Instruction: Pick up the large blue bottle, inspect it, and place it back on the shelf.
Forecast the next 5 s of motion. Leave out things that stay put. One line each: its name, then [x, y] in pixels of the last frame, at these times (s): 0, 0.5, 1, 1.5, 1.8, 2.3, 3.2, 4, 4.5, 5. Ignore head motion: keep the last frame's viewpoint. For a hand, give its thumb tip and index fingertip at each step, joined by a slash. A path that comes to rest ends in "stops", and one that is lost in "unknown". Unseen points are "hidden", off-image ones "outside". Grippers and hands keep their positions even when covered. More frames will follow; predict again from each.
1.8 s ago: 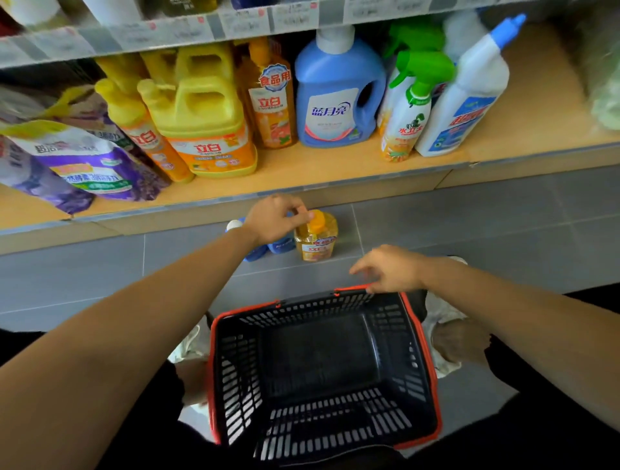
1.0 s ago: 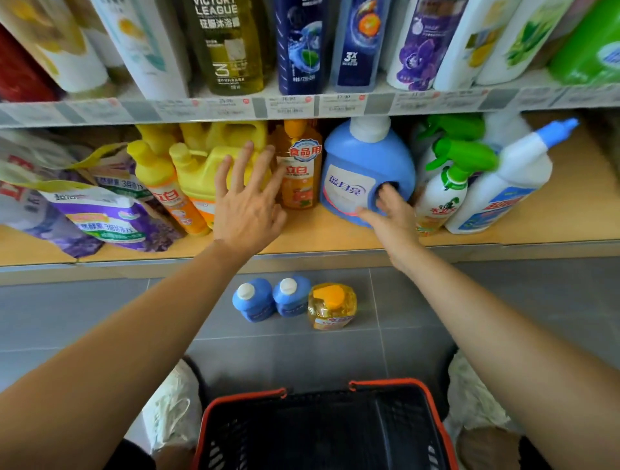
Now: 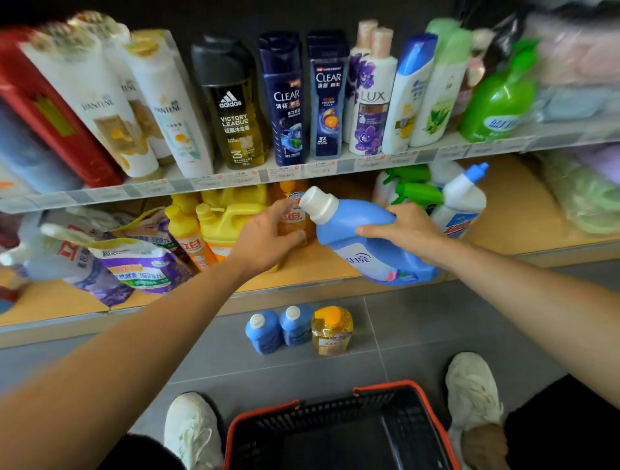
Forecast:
large blue detergent bottle: [373, 240] [386, 288] [340, 288] [341, 280] [340, 286] [343, 289] [371, 272] [361, 279] [369, 276] [371, 283]
left hand: [302, 234]/[294, 200] [319, 251]/[312, 230] [314, 205]/[306, 189] [307, 204]/[278, 188] [319, 216]/[307, 196] [309, 200]/[312, 191] [306, 298]/[315, 275] [352, 300]/[295, 239] [346, 336]/[342, 282] [333, 301]/[307, 259]
right hand: [355, 228]/[379, 233] [353, 268]/[400, 259] [342, 259]/[366, 263] [320, 279]/[344, 273] [339, 285]/[370, 281] [351, 252]/[387, 265] [408, 259]/[408, 261] [401, 265]/[393, 265] [409, 255]/[406, 254] [398, 259]/[394, 267]

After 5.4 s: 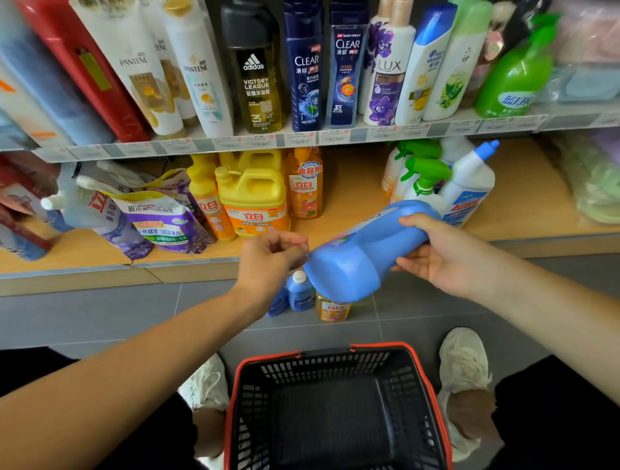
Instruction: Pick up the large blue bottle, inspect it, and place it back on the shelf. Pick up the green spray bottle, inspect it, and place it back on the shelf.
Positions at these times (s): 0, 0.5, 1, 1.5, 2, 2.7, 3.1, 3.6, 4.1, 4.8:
large blue detergent bottle: [368, 252] [387, 294] [364, 279] [371, 197] [354, 193] [351, 180] [349, 168] stops
orange dish soap pump bottle: [304, 183] [304, 183] [304, 183] [304, 183] [304, 183] [304, 183] [304, 183] [289, 175] [303, 177] [385, 229]
left hand: [304, 248]/[305, 244] [322, 238]/[323, 245] [326, 241]/[324, 234] [346, 177]/[334, 159] [342, 178]/[332, 156] [280, 212]/[281, 175] [269, 215]/[272, 173] [275, 217]/[274, 170] [305, 192]/[303, 162] [350, 259]/[363, 242]
right hand: [393, 221]/[394, 230] [363, 278]/[393, 271] [376, 293]/[386, 284] [387, 224]/[396, 214] [373, 223]/[378, 208] [358, 183]/[382, 171] [301, 192]/[325, 164] [291, 192]/[313, 170] [314, 225]/[316, 183] [372, 279]/[344, 229]

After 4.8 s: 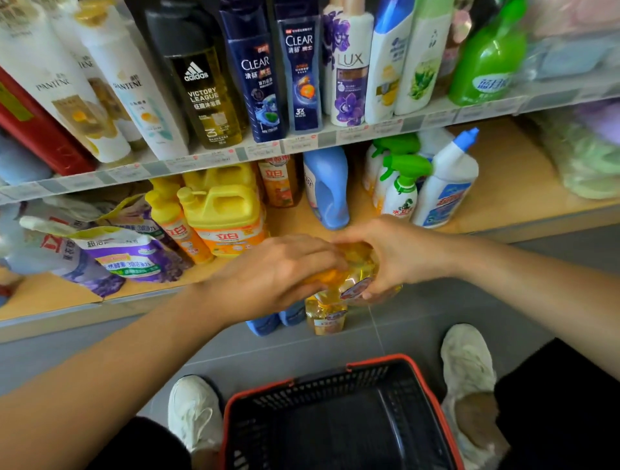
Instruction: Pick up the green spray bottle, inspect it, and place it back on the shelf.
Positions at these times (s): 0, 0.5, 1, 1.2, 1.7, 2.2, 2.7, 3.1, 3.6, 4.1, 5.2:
orange dish soap pump bottle: [353, 272] [324, 257] [316, 262] [307, 260] [307, 264] [314, 250] [314, 231] [306, 245] [320, 265] [322, 250] [326, 237]
left hand: [329, 284]/[341, 262] [327, 246]/[318, 236] [309, 256]/[317, 219] [294, 223]/[293, 189] [271, 201]/[286, 201] [294, 233]/[278, 184] [302, 287]/[301, 255] [294, 269]/[265, 214] [323, 285]/[313, 212] [295, 249]/[291, 235] [304, 320]/[299, 270]
right hand: [357, 301]/[321, 247] [333, 284]/[311, 226] [331, 283]/[309, 219] [330, 275]/[308, 215] [328, 272]/[308, 212] [323, 248]/[318, 195] [342, 186]/[340, 189] [346, 211]/[365, 219] [323, 299]/[302, 236] [321, 274]/[314, 217] [326, 228]/[323, 204]

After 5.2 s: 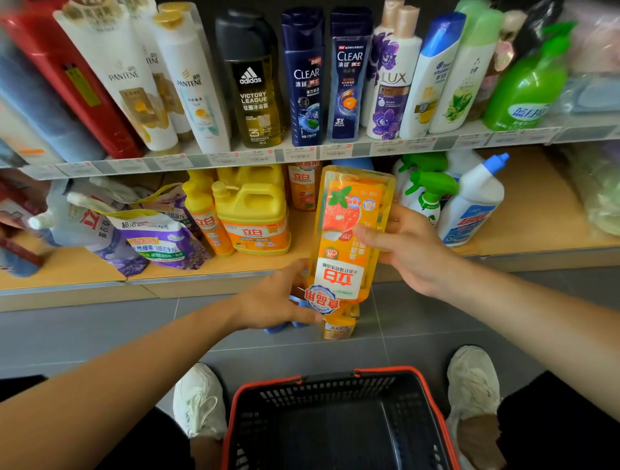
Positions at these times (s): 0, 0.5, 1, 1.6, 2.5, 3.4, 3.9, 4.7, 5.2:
orange dish soap pump bottle: [349, 242] [361, 242] [367, 250] [336, 361] stops
orange dish soap pump bottle: [304, 185] [304, 185] [304, 185] [304, 185] [304, 182] [308, 197] [310, 214] [336, 261] [368, 253]
small yellow pump bottle: [339, 327] [339, 327] [339, 327] [306, 329] [279, 333] stops
left hand: [324, 318]/[322, 271] [321, 325]/[316, 308] [335, 331]/[340, 328] [314, 298]/[313, 295] [270, 308]/[266, 291] [266, 233]/[259, 189] [270, 235]/[258, 186] [327, 257]/[316, 252] [331, 243]/[334, 207]
right hand: [357, 233]/[354, 210] [369, 227]/[371, 224] [373, 229]/[378, 233] [335, 315]/[329, 305] [293, 210]/[324, 186] [300, 221]/[326, 208] [309, 233]/[323, 204] [356, 291]/[342, 226] [356, 287]/[354, 219]

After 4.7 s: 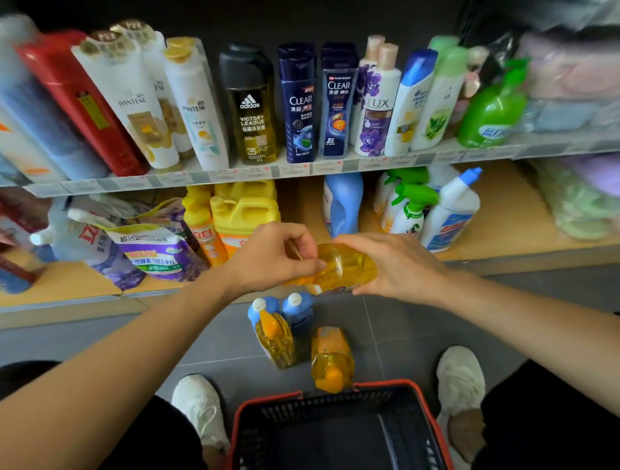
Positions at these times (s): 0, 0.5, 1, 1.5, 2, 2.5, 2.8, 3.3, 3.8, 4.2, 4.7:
orange dish soap pump bottle: [334, 266] [363, 258] [348, 280] [346, 280] [346, 281] [345, 281] [352, 262] [368, 235] [360, 278] [368, 289] [365, 279]
left hand: [323, 264]/[313, 260] [328, 251]/[330, 219] [305, 215]/[311, 192] [286, 201]/[299, 182] [304, 218]/[307, 185] [310, 216]/[312, 186] [325, 249]/[326, 242] [342, 296]/[323, 265] [348, 292]/[330, 246] [359, 307]/[350, 241] [347, 276]/[349, 262]
right hand: [350, 295]/[335, 236] [350, 291]/[347, 229] [352, 289]/[333, 252] [355, 280]/[335, 248] [348, 286]/[338, 249] [347, 284]/[338, 248] [355, 255]/[349, 231] [375, 222]/[361, 219] [354, 292]/[349, 240] [353, 318]/[343, 264] [347, 300]/[351, 252]

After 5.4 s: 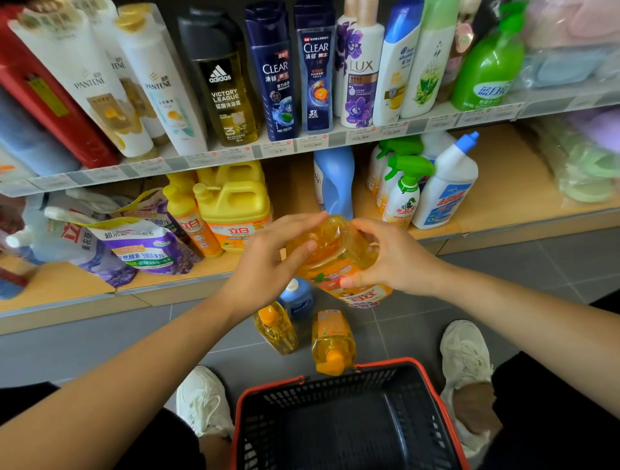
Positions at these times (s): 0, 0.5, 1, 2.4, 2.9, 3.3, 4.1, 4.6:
orange dish soap pump bottle: [339, 260] [344, 254] [336, 260] [380, 220] [389, 236] [368, 243] [350, 278] [344, 278]
green and white spray bottle: [403, 194] [403, 194] [403, 194] [403, 194] [403, 194] [403, 194] [405, 194] [387, 206]
left hand: [313, 241]/[324, 213] [311, 239]/[313, 229] [313, 235]/[297, 230] [334, 292]/[336, 288] [345, 247]/[336, 261] [378, 229]/[369, 233] [348, 280]/[344, 276] [363, 248]/[353, 219]
right hand: [337, 281]/[334, 233] [340, 271]/[339, 226] [335, 278]/[330, 228] [398, 201]/[401, 197] [412, 231]/[400, 248] [409, 203]/[418, 192] [405, 185]/[411, 166] [389, 164]/[393, 157]

